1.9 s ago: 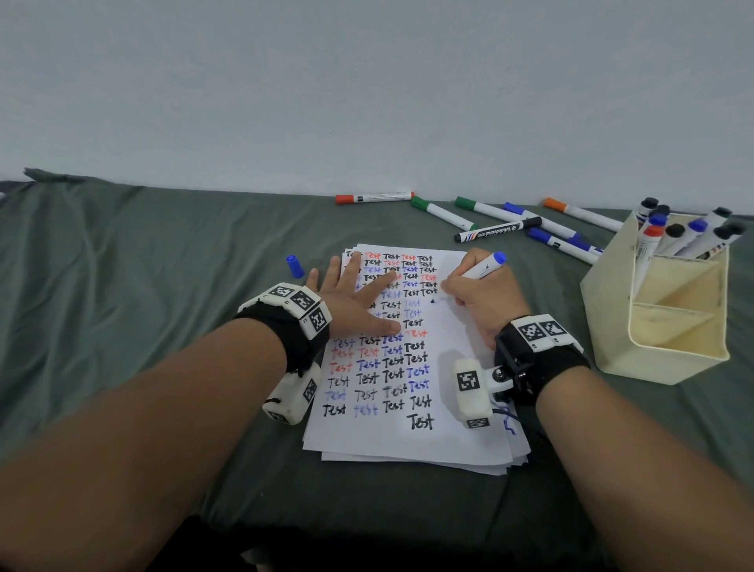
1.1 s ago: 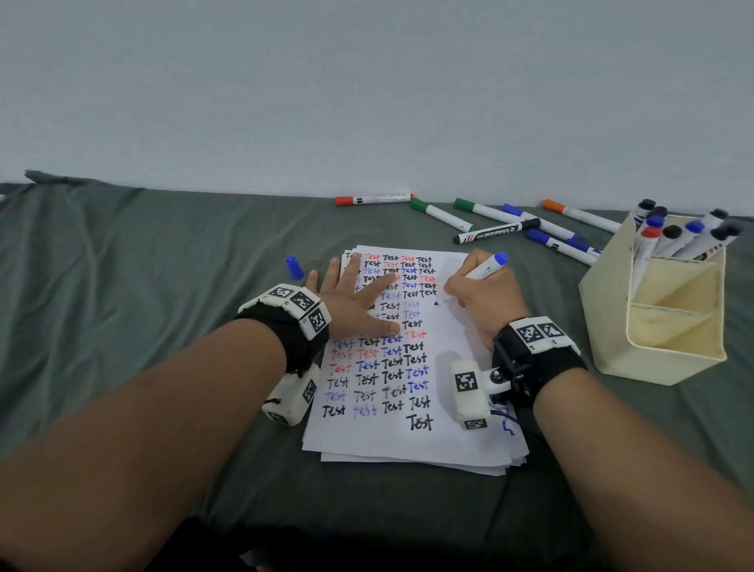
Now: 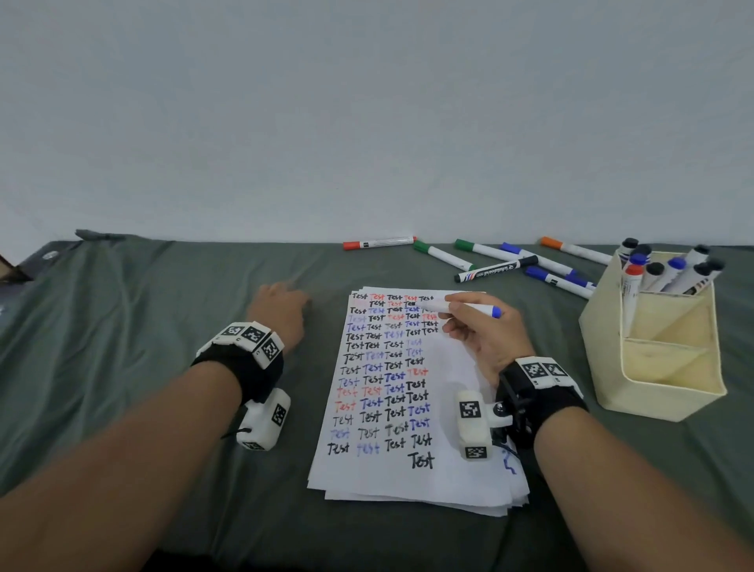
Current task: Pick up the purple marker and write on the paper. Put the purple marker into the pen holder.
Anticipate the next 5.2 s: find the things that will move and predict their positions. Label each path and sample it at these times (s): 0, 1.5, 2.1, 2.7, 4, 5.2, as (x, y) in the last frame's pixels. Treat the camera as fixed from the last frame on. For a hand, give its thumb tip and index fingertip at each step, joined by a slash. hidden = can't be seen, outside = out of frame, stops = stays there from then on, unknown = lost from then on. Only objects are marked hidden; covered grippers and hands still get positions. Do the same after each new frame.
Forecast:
white marker with blue end: (464, 309) (446, 312) (446, 310) (450, 306) (267, 307) hidden
left hand: (297, 315)/(307, 299) (426, 317)/(423, 310) (388, 318)/(390, 304) (396, 306)/(399, 296) (257, 318)/(265, 310) (331, 295)/(324, 277)
right hand: (449, 307)/(447, 301) (435, 320)/(440, 302) (440, 315)/(447, 301) (447, 311)/(453, 299) (409, 341)/(418, 319) (459, 342)/(476, 307)

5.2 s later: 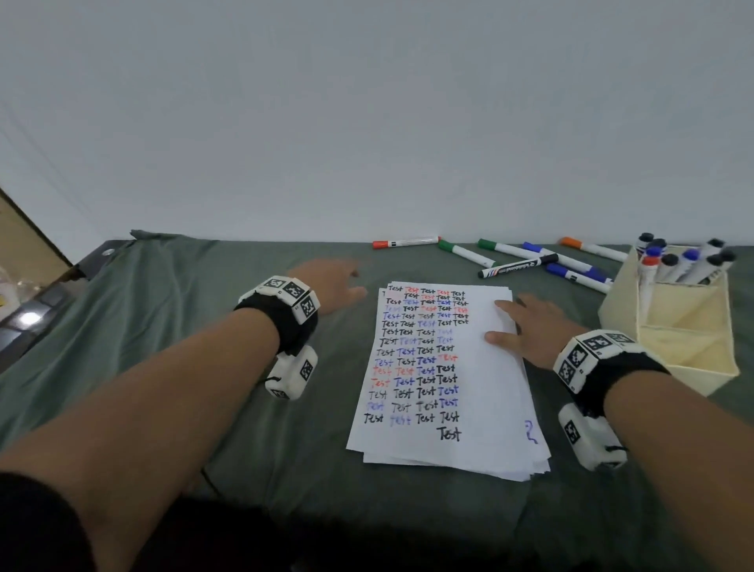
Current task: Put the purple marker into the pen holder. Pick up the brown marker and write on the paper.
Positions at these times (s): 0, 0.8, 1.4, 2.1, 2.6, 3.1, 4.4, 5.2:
red marker: (405, 243) (419, 239) (409, 255) (484, 299) (477, 296) (478, 297) (519, 290) (510, 301)
left hand: (365, 286)/(357, 271) (409, 260)/(397, 234) (385, 262)/(385, 257) (471, 291)/(456, 298) (362, 286)/(364, 278) (354, 306)/(361, 293) (434, 375)/(420, 311) (435, 375)/(420, 309)
right hand: (483, 331)/(499, 301) (479, 331)/(499, 305) (480, 327)/(499, 307) (494, 306)/(492, 308) (490, 309)/(493, 308) (489, 309)/(494, 309) (491, 290)/(500, 287) (473, 313)/(480, 312)

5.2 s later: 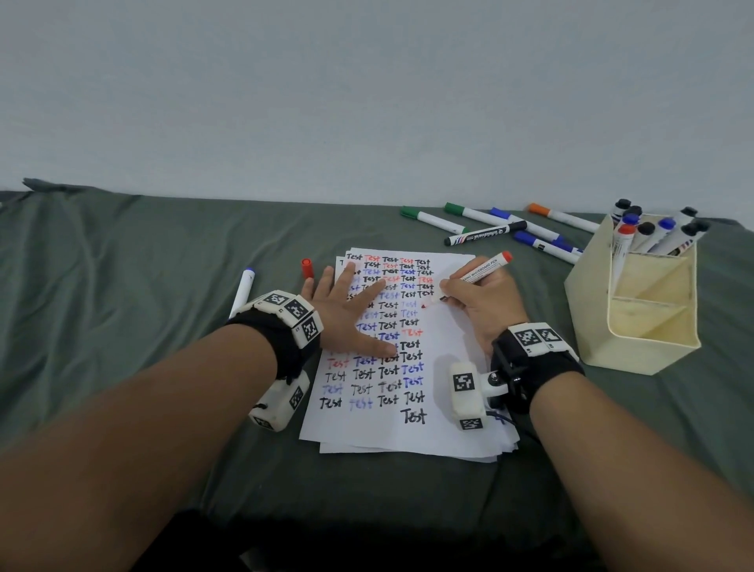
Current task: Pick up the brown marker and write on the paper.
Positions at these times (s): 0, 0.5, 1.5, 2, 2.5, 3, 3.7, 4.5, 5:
red marker: (481, 271) (483, 271) (490, 272) (497, 271) (498, 272) (487, 273) (464, 273) (456, 276) (447, 278)
red marker cap: (307, 269) (307, 269) (307, 269) (307, 269) (307, 269) (307, 269) (354, 269) (412, 269) hidden
left hand: (398, 352)/(382, 279) (398, 353)/(383, 279) (398, 353)/(384, 279) (398, 352)/(383, 278) (395, 352)/(383, 278) (393, 337)/(382, 280) (323, 264)/(324, 270) (402, 263)/(406, 267) (402, 290)/(388, 251)
right hand: (440, 284)/(449, 282) (443, 281)/(453, 281) (449, 281)/(459, 280) (456, 279)/(464, 279) (460, 281)/(468, 281) (451, 271)/(460, 272) (451, 275)/(464, 265) (448, 279)/(457, 269) (443, 277)/(451, 272)

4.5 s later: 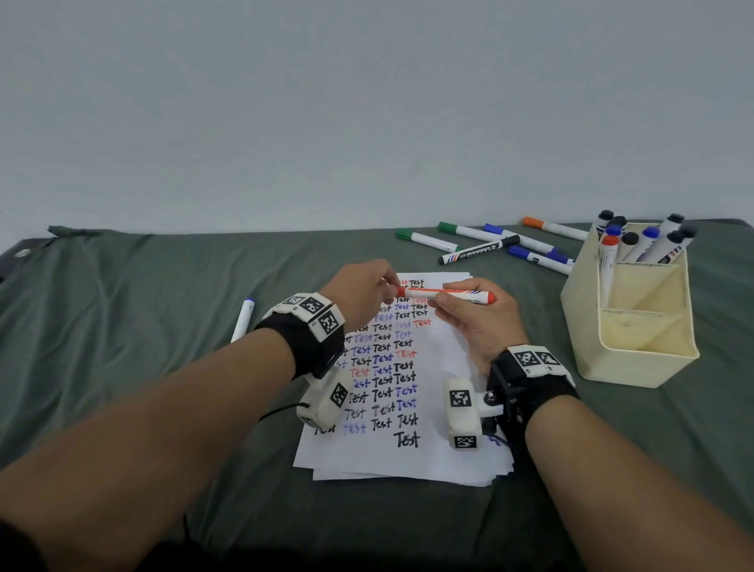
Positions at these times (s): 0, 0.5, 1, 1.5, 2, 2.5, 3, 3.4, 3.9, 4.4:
red marker: (448, 295) (439, 298) (447, 287) (590, 192) (659, 185) (656, 209) (654, 230) stops
pair of dark blue markers: (542, 258) (542, 258) (542, 258) (542, 258) (542, 258) (542, 258) (542, 258) (542, 258) (542, 258) (558, 257)
left hand: (393, 285)/(397, 288) (395, 311)/(381, 273) (392, 348)/(370, 288) (396, 349)/(370, 290) (397, 351)/(371, 292) (396, 349)/(370, 291) (396, 350)/(370, 291) (410, 289)/(384, 259) (541, 259)/(546, 217) (550, 266)/(559, 252)
right hand: (436, 299)/(446, 289) (431, 298)/(441, 292) (446, 296)/(471, 264) (598, 183)/(650, 96) (664, 189)/(666, 137) (648, 214)/(649, 223) (500, 303)/(507, 254) (473, 369)/(507, 312) stops

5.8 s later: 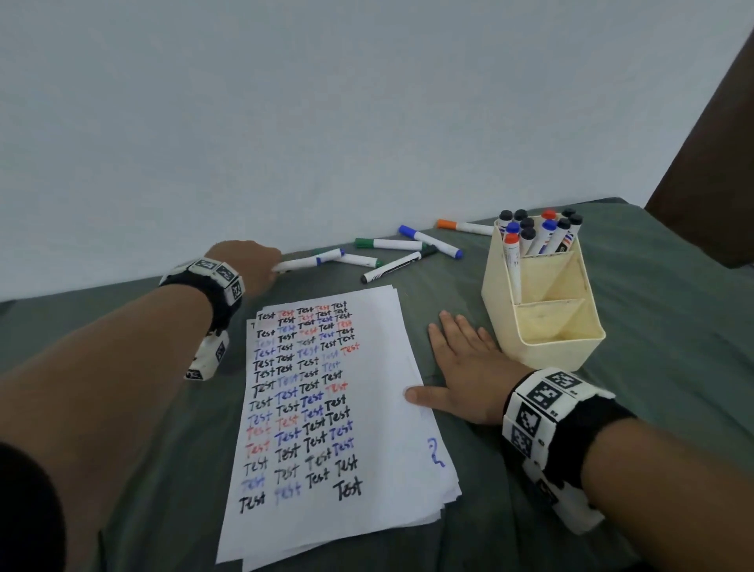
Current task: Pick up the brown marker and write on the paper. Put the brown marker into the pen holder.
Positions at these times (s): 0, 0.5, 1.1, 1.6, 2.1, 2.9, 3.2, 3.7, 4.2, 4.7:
black marker: (398, 264) (398, 264) (398, 264) (398, 264) (398, 264) (398, 264) (398, 264) (364, 276) (300, 354) (122, 424)
orange-capped marker: (465, 226) (465, 226) (479, 226) (462, 235) (437, 233) (300, 248) (298, 265) (256, 280) stops
blue-capped white marker: (431, 242) (431, 242) (441, 245) (448, 247) (430, 252) (303, 259) (292, 252) (264, 261) stops
pair of dark blue markers: (306, 262) (289, 283) stops
left hand: (276, 268)/(269, 273) (376, 256)/(365, 226) (481, 245)/(475, 221) (452, 256)/(445, 231) (421, 244)/(412, 233) (287, 257)/(279, 261) (288, 272)/(289, 257) (342, 281)/(340, 282) (303, 312)/(313, 303) (280, 348)/(273, 289)
right hand: (405, 391)/(431, 323) (406, 390)/(431, 321) (407, 391)/(429, 322) (407, 391)/(429, 321) (407, 390)/(429, 321) (405, 390)/(429, 322) (405, 390)/(429, 322) (405, 389)/(429, 321) (372, 349)/(377, 276) (268, 321)/(264, 315)

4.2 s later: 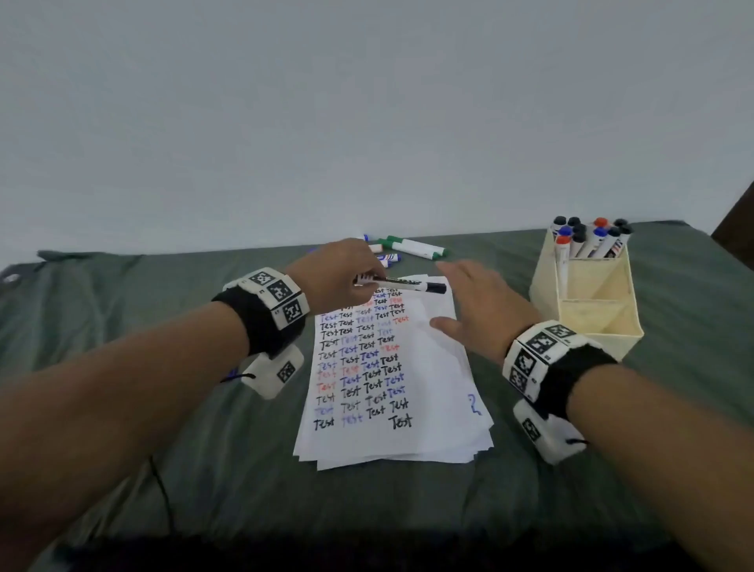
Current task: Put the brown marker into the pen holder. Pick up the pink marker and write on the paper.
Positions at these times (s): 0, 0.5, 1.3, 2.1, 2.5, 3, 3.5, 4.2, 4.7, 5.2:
black marker: (401, 284) (357, 273) (389, 266) (415, 275) (424, 278) (430, 284) (432, 289) (431, 291) (432, 291) (437, 289)
left hand: (376, 283)/(384, 277) (361, 303)/(359, 258) (364, 284)/(367, 276) (277, 318)/(282, 302) (301, 319)/(292, 292) (386, 373)/(374, 305) stops
right hand: (428, 321)/(439, 262) (356, 279)/(354, 274) (379, 273)/(383, 269) (411, 269)/(413, 275) (422, 271)/(423, 279) (400, 298)/(408, 291) (409, 303)/(411, 305) (412, 304)/(412, 305) (413, 306)/(415, 306) (421, 305)/(424, 305)

